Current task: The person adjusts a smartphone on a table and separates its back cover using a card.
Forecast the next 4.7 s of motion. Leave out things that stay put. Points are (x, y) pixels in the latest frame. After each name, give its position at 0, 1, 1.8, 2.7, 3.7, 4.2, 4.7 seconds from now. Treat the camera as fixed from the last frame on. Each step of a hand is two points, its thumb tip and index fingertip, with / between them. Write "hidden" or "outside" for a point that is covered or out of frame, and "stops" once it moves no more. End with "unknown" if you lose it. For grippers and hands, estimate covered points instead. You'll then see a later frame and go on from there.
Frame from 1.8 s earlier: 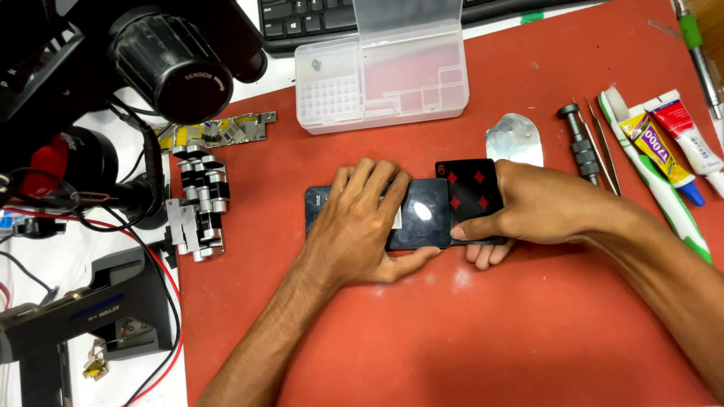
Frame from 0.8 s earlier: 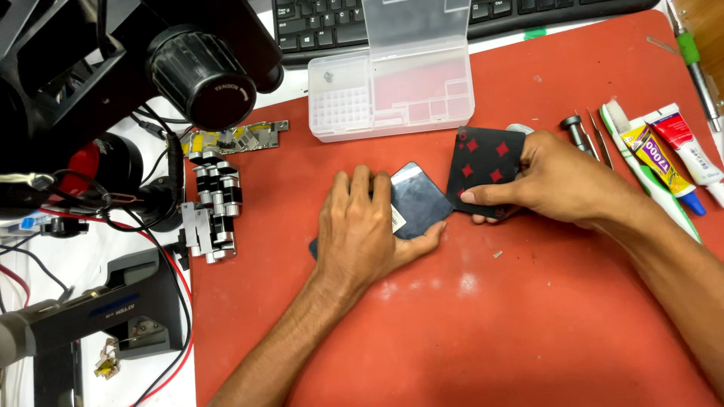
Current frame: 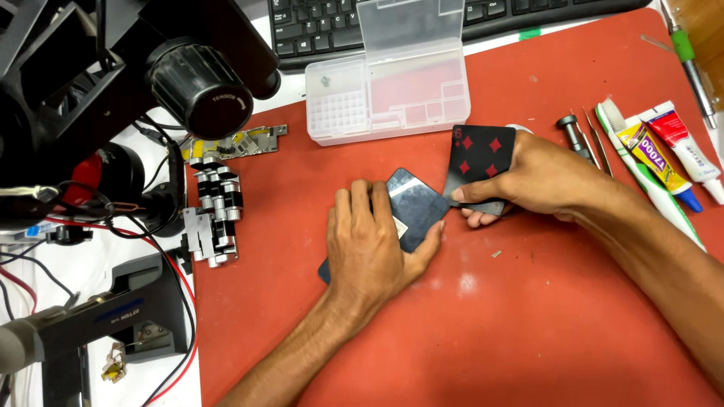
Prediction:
dark blue smartphone: (385, 230) (385, 230) (385, 231) (382, 231) (387, 245) (396, 242) (409, 254)
black playing card with red diamonds: (480, 170) (473, 173) (476, 176) (468, 182) (465, 185) (465, 162) (467, 164)
left hand: (440, 221)/(383, 192) (443, 216)/(383, 192) (440, 221)/(381, 195) (440, 222)/(381, 195) (423, 263)/(427, 179) (426, 230)/(398, 166) (435, 232)/(406, 176)
right hand: (455, 199)/(460, 200) (450, 204)/(457, 209) (455, 206)/(463, 215) (445, 217)/(458, 222) (445, 187)/(458, 175) (435, 181)/(461, 149) (436, 189)/(464, 140)

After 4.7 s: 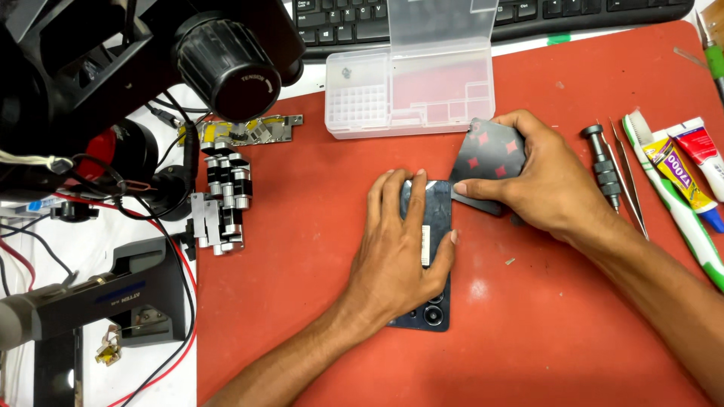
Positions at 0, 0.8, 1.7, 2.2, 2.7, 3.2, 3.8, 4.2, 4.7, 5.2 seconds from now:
black playing card with red diamonds: (488, 166) (481, 169) (481, 170) (477, 170) (480, 173) (472, 171) (472, 172) (477, 176) (470, 178) (487, 185)
left hand: (451, 233)/(425, 174) (452, 239)/(424, 180) (454, 242)/(426, 182) (453, 242)/(425, 182) (452, 242)/(424, 184) (452, 242)/(422, 188) (451, 246)/(424, 190) (451, 251)/(427, 194) stops
right hand: (454, 190)/(486, 141) (450, 192)/(487, 146) (458, 199)/(480, 148) (454, 200)/(480, 156) (458, 204)/(475, 155) (451, 203)/(469, 156) (451, 207)/(465, 159) (459, 214)/(467, 170) (451, 212)/(462, 166) (466, 191)/(484, 179)

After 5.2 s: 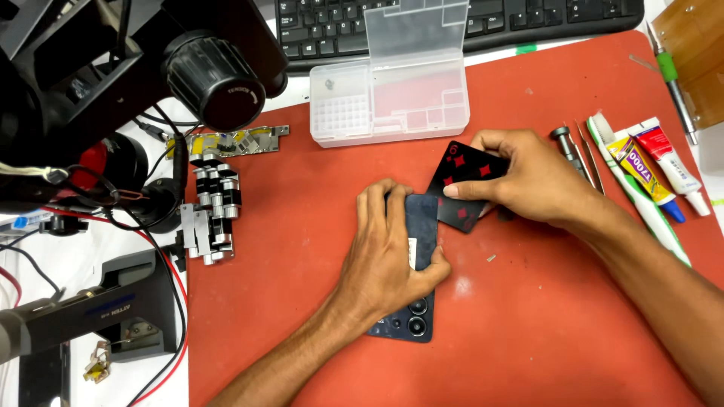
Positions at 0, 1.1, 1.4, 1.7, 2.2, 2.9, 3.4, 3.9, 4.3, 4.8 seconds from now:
black playing card with red diamonds: (466, 185) (489, 184) (472, 189) (475, 201) (483, 216) (476, 215) (474, 211) (474, 218) (468, 214) (475, 220)
right hand: (447, 192)/(463, 180) (475, 184)/(469, 175) (456, 184)/(458, 185) (453, 198)/(459, 202) (449, 212)/(489, 216) (442, 213)/(476, 223) (443, 206)/(463, 221) (441, 213)/(469, 229) (436, 208)/(453, 224) (439, 216)/(470, 228)

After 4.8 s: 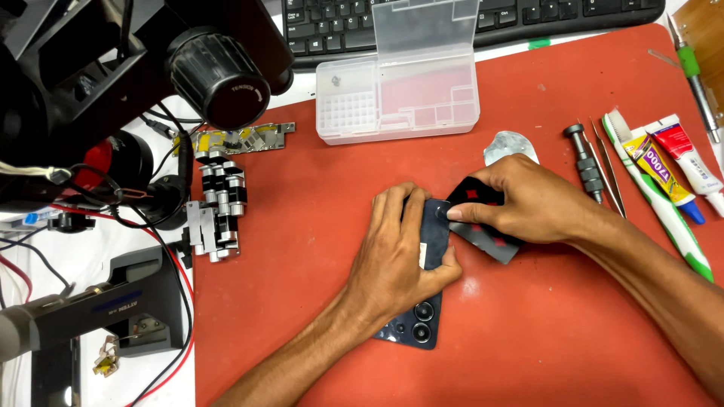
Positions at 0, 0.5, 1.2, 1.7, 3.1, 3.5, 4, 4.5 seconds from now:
right hand: (447, 214)/(478, 226) (445, 207)/(462, 222) (455, 213)/(492, 223) (452, 220)/(486, 233) (448, 219)/(478, 232) (456, 231)/(477, 236) (454, 227)/(462, 236) (451, 226)/(466, 211)

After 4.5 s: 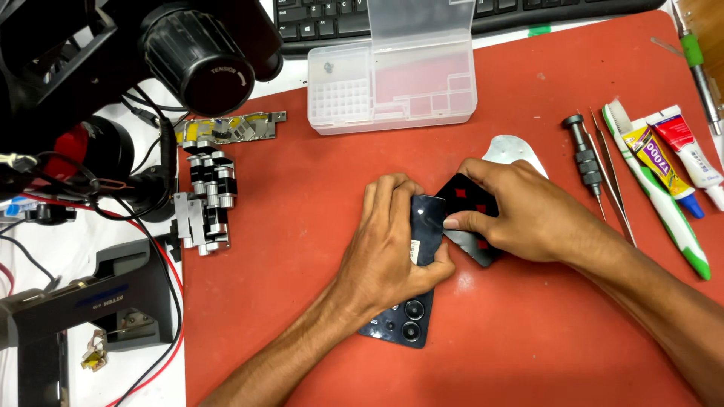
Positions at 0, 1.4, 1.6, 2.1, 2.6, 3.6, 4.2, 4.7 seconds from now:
dark blue smartphone: (407, 269) (406, 267) (408, 268) (408, 266) (406, 262) (399, 253) stops
black playing card with red diamonds: (471, 218) (467, 219) (469, 221) (461, 220) (457, 210) (456, 218) stops
left hand: (442, 246)/(425, 200) (422, 240)/(425, 196) (432, 245)/(424, 193) (441, 257)/(423, 181) (436, 247)/(420, 183) (419, 195)/(417, 184) stops
right hand: (447, 219)/(462, 204) (454, 218)/(471, 180) (456, 220)/(476, 180) (450, 218)/(488, 183) (447, 220)/(454, 172) (447, 212)/(462, 227) (445, 210)/(464, 225) (450, 202)/(451, 210)

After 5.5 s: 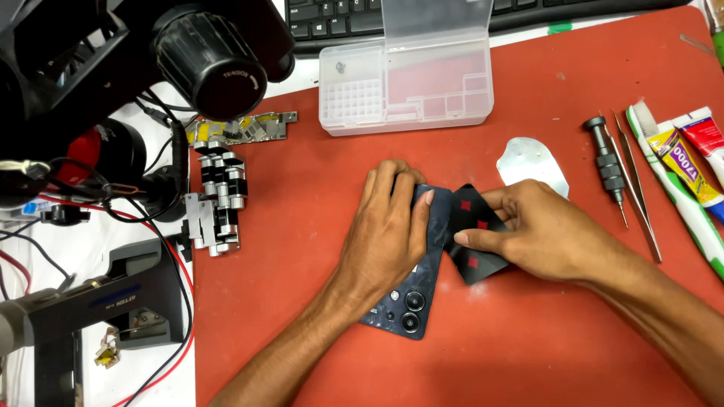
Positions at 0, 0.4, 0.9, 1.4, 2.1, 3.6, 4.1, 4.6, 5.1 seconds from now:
black playing card with red diamonds: (471, 233) (474, 232) (465, 225) (466, 233) (469, 240) (462, 241) (463, 251) (468, 233) (487, 185)
left hand: (426, 193)/(422, 185) (421, 191)/(415, 187) (421, 189)/(417, 187) (420, 188)/(416, 188) (417, 189)/(413, 191) (436, 170)/(407, 201) (432, 169)/(407, 202) (429, 172)/(401, 205) (420, 188)/(414, 189)
right hand: (456, 240)/(450, 242) (454, 237)/(449, 242) (445, 222)/(461, 248) (442, 233)/(460, 255) (449, 244)/(487, 255) (439, 244)/(471, 244) (443, 255)/(456, 253) (443, 239)/(460, 236) (470, 180)/(479, 180)

